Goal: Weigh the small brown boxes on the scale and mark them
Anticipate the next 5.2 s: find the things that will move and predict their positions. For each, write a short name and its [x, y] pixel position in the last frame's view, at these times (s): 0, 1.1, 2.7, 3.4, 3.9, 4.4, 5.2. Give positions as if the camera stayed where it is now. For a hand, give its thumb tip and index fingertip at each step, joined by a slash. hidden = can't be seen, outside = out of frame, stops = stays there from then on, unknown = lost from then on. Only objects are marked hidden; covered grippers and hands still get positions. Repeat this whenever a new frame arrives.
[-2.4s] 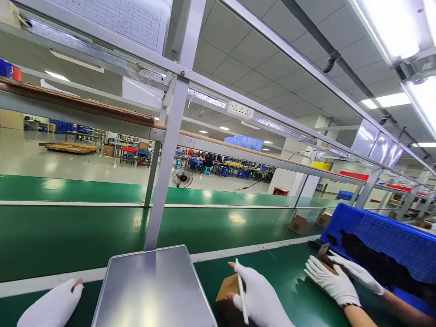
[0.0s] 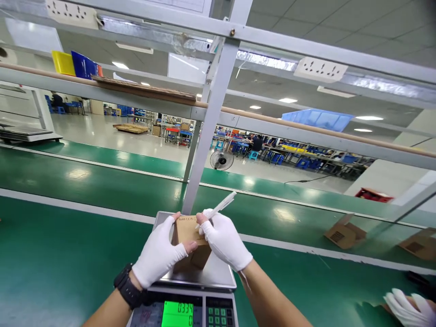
small brown cardboard box: [191, 242] [191, 241] hidden hidden hidden hidden [42, 221]
small brown cardboard box: hidden hidden [281, 318] [267, 303] [237, 248] [188, 239] [188, 239]
white marker pen: [217, 210] [212, 208] outside [279, 311] [249, 254] [244, 274] [277, 247]
right hand: [198, 213]/[202, 230] [196, 211]/[199, 226] outside/[297, 310] [271, 305]/[273, 285] [245, 249]/[253, 236] [242, 262]/[242, 265] [257, 244]/[246, 258]

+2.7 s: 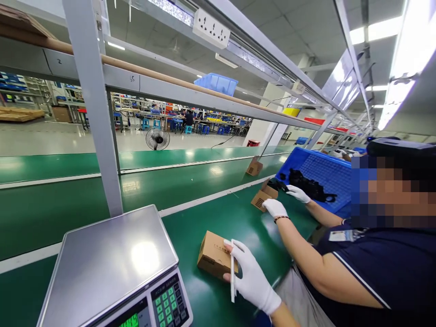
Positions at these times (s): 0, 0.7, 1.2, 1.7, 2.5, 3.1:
small brown cardboard box: [217, 255] [206, 254] [174, 227] [116, 251] stops
white marker pen: [232, 274] [213, 256] [180, 232] [187, 243] [198, 216] [123, 208]
right hand: [228, 273]/[224, 245] [207, 256]/[207, 239] [175, 230]/[182, 212] [183, 234]/[185, 236] [180, 223]/[177, 239] [99, 223]/[112, 242]

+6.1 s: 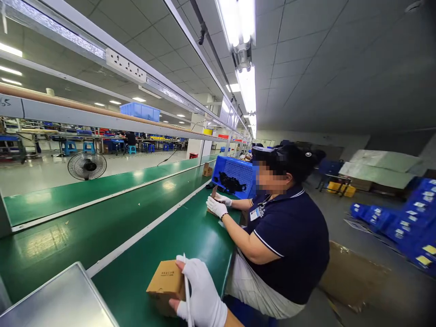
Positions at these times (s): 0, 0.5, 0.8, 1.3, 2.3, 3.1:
small brown cardboard box: [167, 286] [164, 280] [73, 313] outside outside outside
white marker pen: [187, 291] [178, 265] [86, 302] [137, 302] [39, 302] [10, 291]
right hand: [173, 306]/[174, 264] [165, 270]/[170, 249] [69, 316]/[82, 268] [133, 293]/[134, 290] outside outside

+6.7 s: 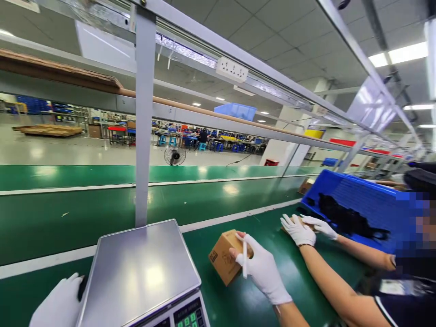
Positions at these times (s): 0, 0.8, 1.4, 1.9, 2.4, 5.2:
small brown cardboard box: [227, 257] [141, 263] [141, 263] [145, 255] [146, 255] hidden
small brown cardboard box: hidden [294, 234] [294, 234] [294, 234] [294, 234] [239, 268]
white marker pen: [245, 257] [210, 277] [225, 247] [163, 220] [156, 217] [251, 264]
left hand: [82, 288]/[83, 280] [79, 292]/[80, 282] [89, 281]/[79, 265] [145, 272]/[125, 231] [146, 275]/[127, 231] unknown
right hand: [231, 250]/[232, 235] [210, 272]/[207, 269] [212, 251]/[214, 269] [143, 230]/[148, 249] [136, 228]/[142, 247] [242, 260]/[245, 240]

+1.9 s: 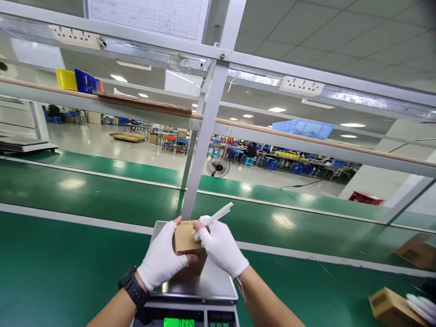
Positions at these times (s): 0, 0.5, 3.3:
small brown cardboard box: [394, 310] [394, 310] [289, 300]
white marker pen: [214, 218] [207, 214] [308, 307]
right hand: [197, 220]/[199, 237] [191, 218]/[193, 234] [295, 296]/[301, 276]

